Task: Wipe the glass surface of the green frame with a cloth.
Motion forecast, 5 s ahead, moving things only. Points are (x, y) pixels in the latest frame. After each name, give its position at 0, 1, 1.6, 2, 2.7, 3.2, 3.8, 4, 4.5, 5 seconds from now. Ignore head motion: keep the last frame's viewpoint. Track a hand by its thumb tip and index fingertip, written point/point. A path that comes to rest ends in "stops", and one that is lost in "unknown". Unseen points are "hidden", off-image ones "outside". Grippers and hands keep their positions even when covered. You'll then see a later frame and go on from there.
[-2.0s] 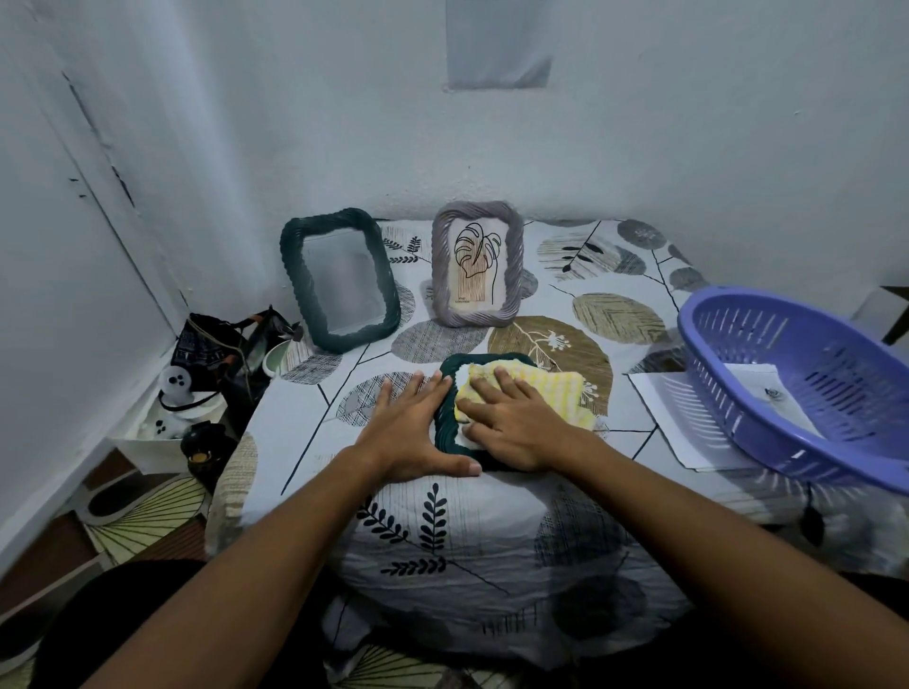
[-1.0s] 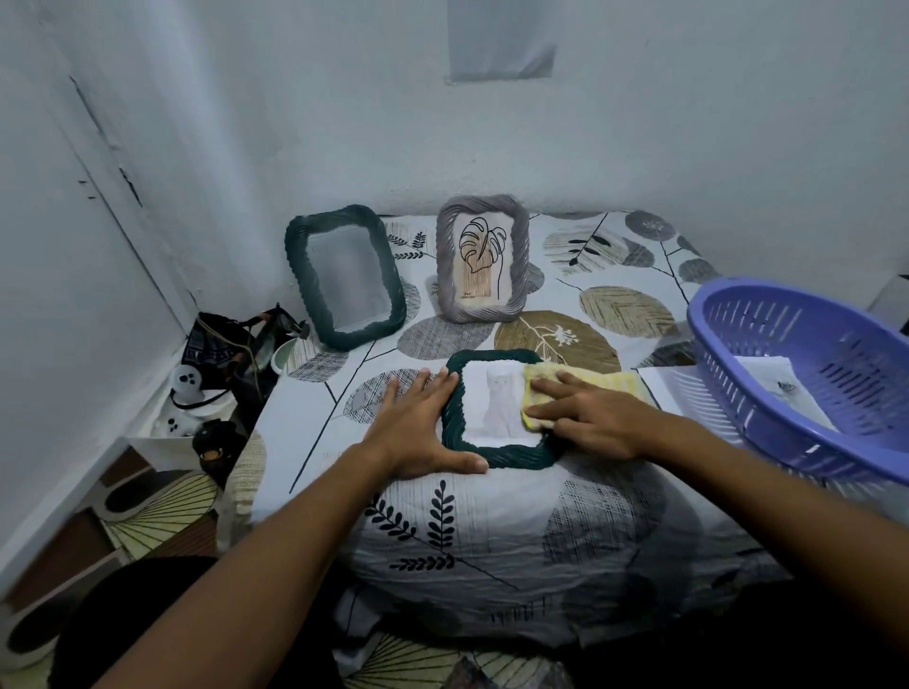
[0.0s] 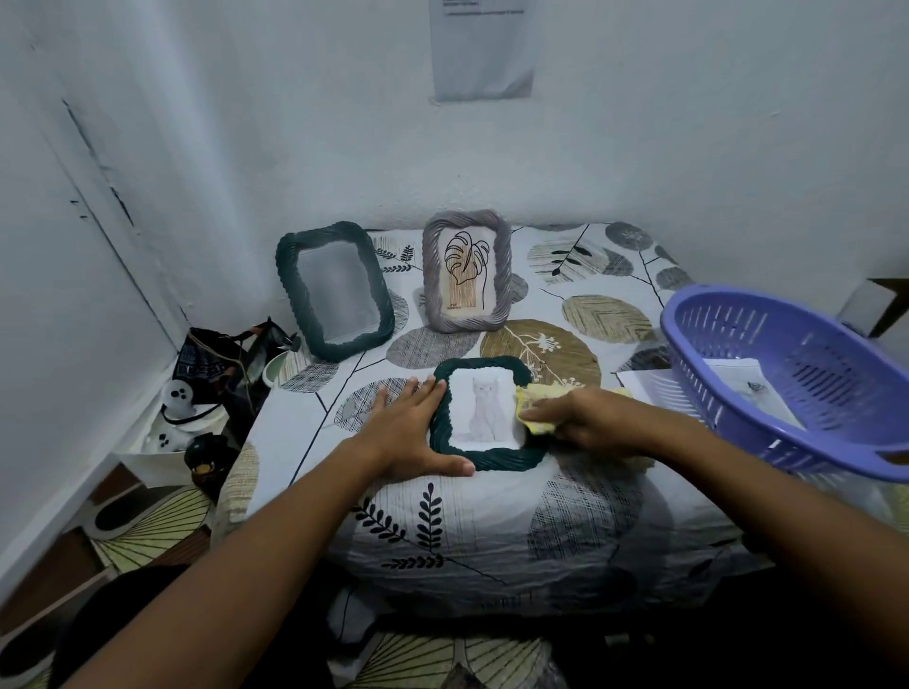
green frame with cat picture: (486, 412) (490, 407) (490, 407) (484, 411) (505, 334) (555, 298) (596, 266) (598, 264) (595, 269) (594, 272)
yellow cloth: (548, 401) (359, 426) (353, 429) (302, 426) stops
left hand: (475, 469)/(445, 375) (327, 424)/(304, 401) (329, 394)/(299, 350) (455, 398)/(449, 385) (448, 326)/(456, 329) (497, 261)/(522, 280) (559, 219)/(589, 245) (560, 221)/(590, 243) (562, 225)/(588, 249) (559, 231)/(586, 254)
right hand: (558, 427)/(517, 410) (351, 423)/(360, 406) (379, 384)/(400, 369) (519, 398)/(520, 386) (553, 338)/(556, 304) (603, 313)/(607, 276) (647, 211)/(624, 242) (642, 216)/(630, 242) (638, 224)/(623, 248) (638, 226)/(618, 253)

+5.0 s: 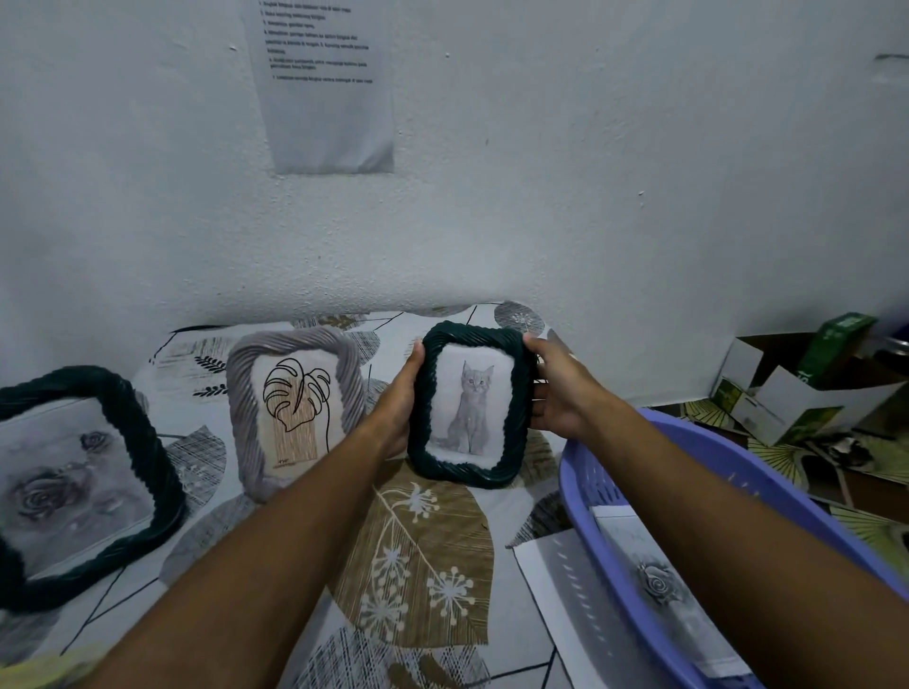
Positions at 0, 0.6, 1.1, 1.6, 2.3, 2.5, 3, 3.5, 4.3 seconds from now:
green frame with cat picture: (472, 403) (477, 408) (499, 453) stops
stack of paper prints: (568, 611) (568, 611) (568, 611) (602, 626) (610, 632) (616, 638) (601, 628) (602, 620) (608, 619)
purple plastic basket: (696, 540) (696, 540) (696, 540) (722, 543) (729, 550) (729, 552) (734, 562) (739, 564) (744, 571)
left hand: (425, 345)/(465, 368) (434, 344)/(426, 335) (522, 582)/(520, 571) (553, 613)/(571, 618) (589, 631)/(606, 625) (595, 625)/(610, 620) (575, 635)/(590, 638) (585, 627)/(598, 633) (588, 626)/(558, 549)
right hand: (519, 339)/(501, 370) (531, 340)/(546, 362) (598, 535)/(609, 538) (611, 624)/(620, 602) (619, 624)/(619, 587) (620, 622)/(620, 589) (614, 621)/(615, 593) (618, 621)/(615, 592) (615, 618)/(609, 579)

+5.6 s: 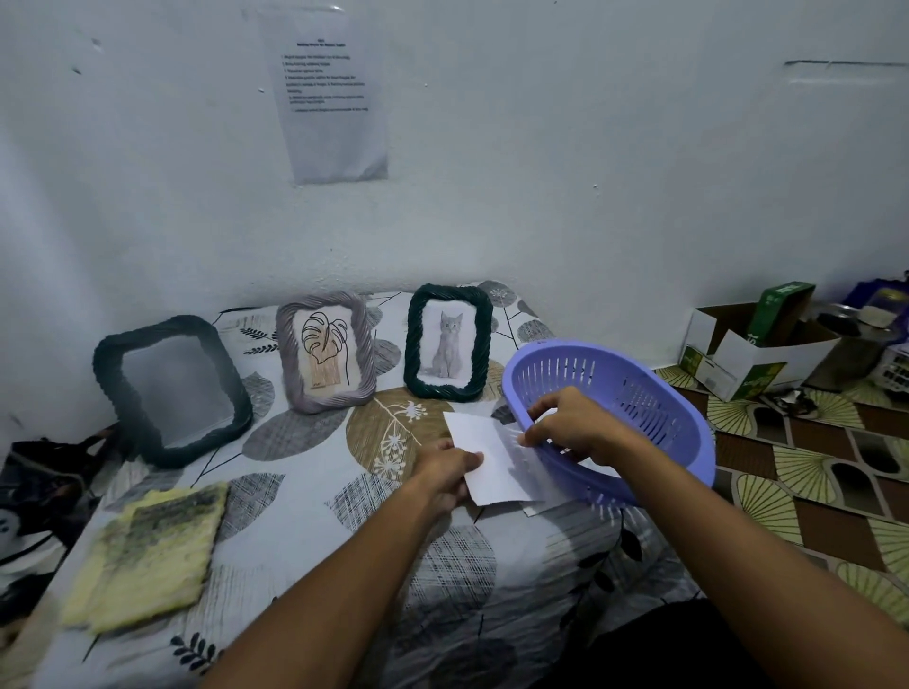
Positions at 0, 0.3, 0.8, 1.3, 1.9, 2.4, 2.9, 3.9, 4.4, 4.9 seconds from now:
stack of paper prints: (493, 460) (512, 461) (517, 462) (519, 462) (491, 448) (408, 410) (372, 428) (374, 439) (418, 411) (569, 380)
purple plastic basket: (611, 419) (612, 420) (610, 420) (611, 420) (609, 419) (607, 423) (607, 423) (607, 423) (607, 423) (608, 440)
left hand: (483, 463)/(473, 447) (504, 467)/(499, 449) (504, 462)/(505, 444) (519, 463)/(480, 426) (479, 455)/(469, 431) (399, 424)/(391, 399) (366, 440)/(347, 404) (335, 409)/(351, 405) (388, 404)/(387, 391) (506, 379)/(507, 371)
right hand: (522, 440)/(524, 428) (523, 439)/(526, 427) (521, 438)/(524, 425) (523, 438)/(524, 424) (522, 440)/(525, 428) (452, 379)/(471, 360) (378, 405)/(375, 392) (395, 437)/(379, 406) (439, 402)/(440, 401) (591, 385)/(589, 378)

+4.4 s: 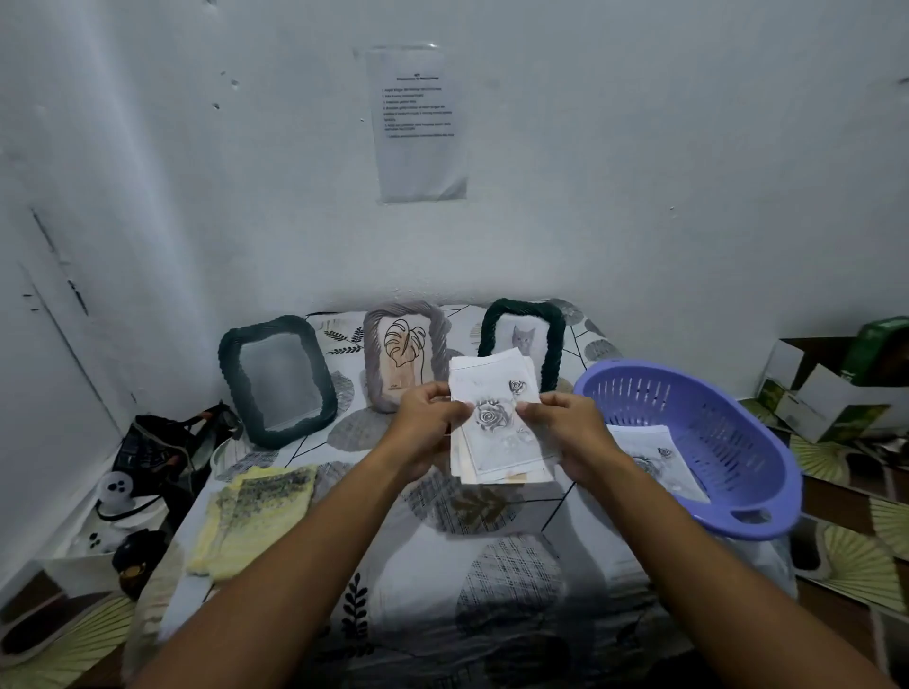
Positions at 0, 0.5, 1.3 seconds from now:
stack of paper prints: (497, 416) (647, 400) (651, 459)
left hand: (470, 408)/(470, 395) (582, 394)/(584, 386) (593, 425)/(590, 422)
right hand: (517, 410)/(519, 409) (669, 407)/(669, 400) (668, 458)/(691, 438)

